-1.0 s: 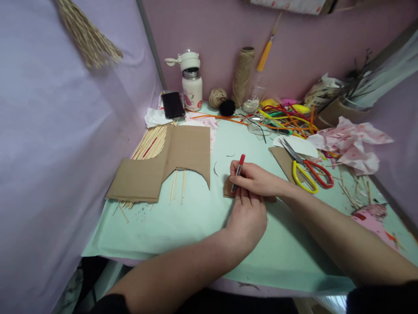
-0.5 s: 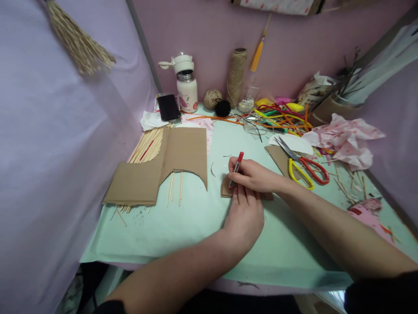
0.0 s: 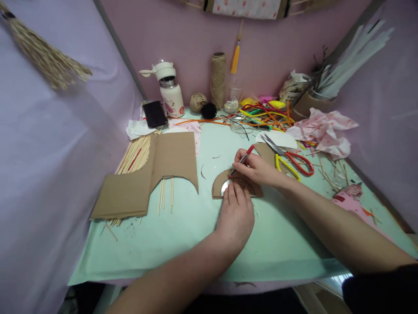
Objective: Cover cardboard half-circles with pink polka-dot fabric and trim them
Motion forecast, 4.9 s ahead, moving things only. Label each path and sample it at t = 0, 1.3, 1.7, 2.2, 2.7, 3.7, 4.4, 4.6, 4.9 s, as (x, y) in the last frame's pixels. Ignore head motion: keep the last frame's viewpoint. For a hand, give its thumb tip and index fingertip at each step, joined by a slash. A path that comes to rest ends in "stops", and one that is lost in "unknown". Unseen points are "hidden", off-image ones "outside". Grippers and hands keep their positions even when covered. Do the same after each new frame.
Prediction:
red and silver pen: (242, 160) (283, 187) (288, 185) (282, 186) (288, 200) (265, 205) (262, 165) (259, 166) (257, 167)
right hand: (232, 165)/(238, 166) (271, 186)/(275, 193) (273, 181)/(270, 183) (268, 182)/(264, 184) (272, 194)/(268, 196) (255, 196)/(247, 188) (246, 164)/(244, 168) (244, 165)/(244, 170) (243, 167)/(244, 173)

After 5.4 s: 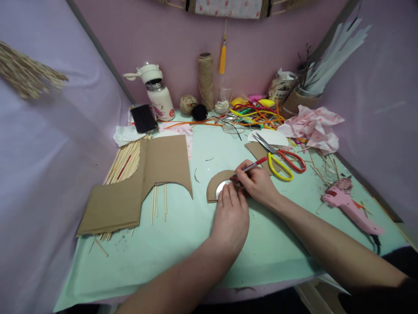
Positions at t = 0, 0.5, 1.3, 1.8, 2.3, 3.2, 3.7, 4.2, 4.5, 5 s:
red and silver pen: (250, 167) (250, 168) (250, 167) (251, 168) (256, 163) (274, 160) (249, 184) (253, 191) stops
clear plastic protractor: (229, 188) (229, 189) (229, 189) (229, 189) (229, 188) (232, 185) (225, 184) (220, 183) stops
left hand: (238, 205)/(238, 188) (237, 206)/(239, 189) (239, 206)/(238, 189) (238, 205)/(238, 188) (235, 208)/(239, 189) (227, 186)/(234, 176) (223, 186)/(223, 174) (219, 185)/(217, 173) (219, 190)/(216, 177) (225, 195)/(223, 175)
right hand: (236, 169)/(236, 177) (236, 169)/(237, 176) (236, 169)/(237, 176) (236, 169)/(237, 177) (242, 161)/(243, 167) (259, 157)/(250, 159) (243, 191)/(238, 181) (253, 190)/(248, 191) stops

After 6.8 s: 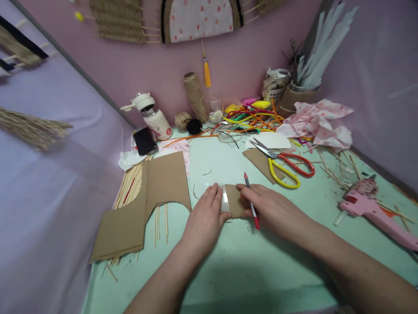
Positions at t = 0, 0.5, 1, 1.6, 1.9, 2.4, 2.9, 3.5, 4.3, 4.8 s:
red and silver pen: (251, 201) (251, 202) (248, 206) (243, 216) (244, 215) (243, 216) (251, 200) stops
left hand: (226, 212)/(222, 189) (226, 212)/(223, 189) (227, 212)/(223, 189) (195, 188)/(196, 172) (204, 196)/(208, 182) (222, 210)/(229, 199) (223, 212)/(228, 198) (223, 212)/(227, 196) (223, 211)/(228, 196) (226, 217)/(229, 197)
right hand: (245, 209)/(239, 197) (245, 209)/(239, 200) (237, 214)/(232, 205) (233, 225)/(226, 210) (233, 224)/(225, 207) (233, 223)/(225, 208) (241, 216)/(239, 202) (241, 216)/(234, 199) stops

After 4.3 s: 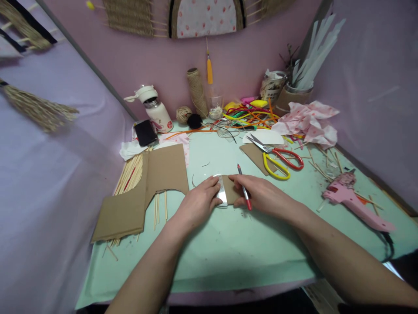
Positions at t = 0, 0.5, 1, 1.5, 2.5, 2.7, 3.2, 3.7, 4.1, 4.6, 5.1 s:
red and silver pen: (244, 188) (244, 187) (244, 188) (244, 188) (244, 187) (244, 186) (251, 173) (244, 172) stops
left hand: (219, 198)/(224, 184) (222, 203)/(225, 186) (221, 207)/(224, 185) stops
right hand: (237, 202)/(230, 187) (237, 201)/(229, 186) (237, 201)/(229, 185) (237, 201)/(229, 186) (238, 201)/(229, 186) (235, 198)/(229, 183) (238, 168)/(232, 172) (230, 169)/(229, 178) (229, 169)/(229, 180) (229, 169)/(229, 180) (229, 170)/(231, 183)

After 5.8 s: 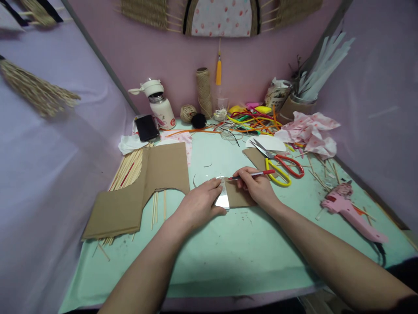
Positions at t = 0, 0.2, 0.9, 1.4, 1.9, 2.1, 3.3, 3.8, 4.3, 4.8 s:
red and silver pen: (251, 175) (257, 174) (263, 177) (267, 178) (268, 180) (260, 181) (262, 167) (263, 168) (259, 171) (252, 169)
clear plastic protractor: (221, 193) (220, 194) (210, 183) (215, 173) (213, 173) (216, 177) (243, 165) stops
cardboard half-circle: (233, 193) (233, 193) (231, 191) (229, 188) (228, 185) (227, 187) (231, 189) (224, 173) (232, 193) (227, 195)
left hand: (224, 210)/(225, 191) (225, 210)/(224, 188) (212, 184)/(213, 180) (203, 182)/(215, 170) (201, 179)/(214, 169) (204, 183)/(215, 173) (228, 206)/(224, 173) (222, 189)/(209, 164) (229, 209)/(226, 175) (234, 213)/(223, 177)
right hand: (238, 168)/(235, 178) (245, 166)/(239, 174) (249, 170)/(246, 176) (251, 170)/(249, 175) (251, 173)/(248, 179) (243, 181)/(244, 178) (247, 168)/(252, 161) (251, 168)/(253, 164) (249, 170)/(249, 164) (239, 167)/(239, 162)

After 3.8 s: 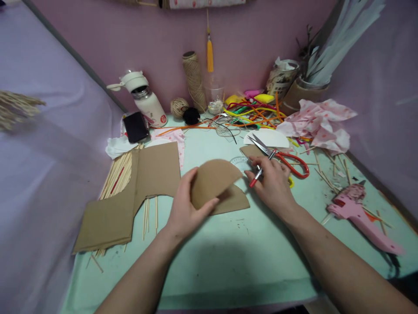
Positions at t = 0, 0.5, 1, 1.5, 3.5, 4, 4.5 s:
red and silver pen: (262, 170) (257, 174) (248, 175) (180, 140) (193, 275) outside outside
cardboard half-circle: (216, 181) (225, 203) (219, 207) (216, 207) (216, 215) stops
pink polka-dot fabric piece: (170, 140) (170, 140) (170, 140) (168, 140) (195, 203) (188, 220) (191, 215)
left hand: (214, 198)/(199, 170) (223, 217)/(219, 181) (228, 223)/(216, 182) (217, 200)/(205, 176) (191, 183)/(199, 173) (164, 185)/(180, 169) (177, 182)/(197, 176)
right hand: (248, 170)/(250, 165) (246, 173)/(246, 165) (233, 172)/(233, 166) (179, 146)/(177, 139) (187, 312)/(190, 311) outside (208, 306)/outside

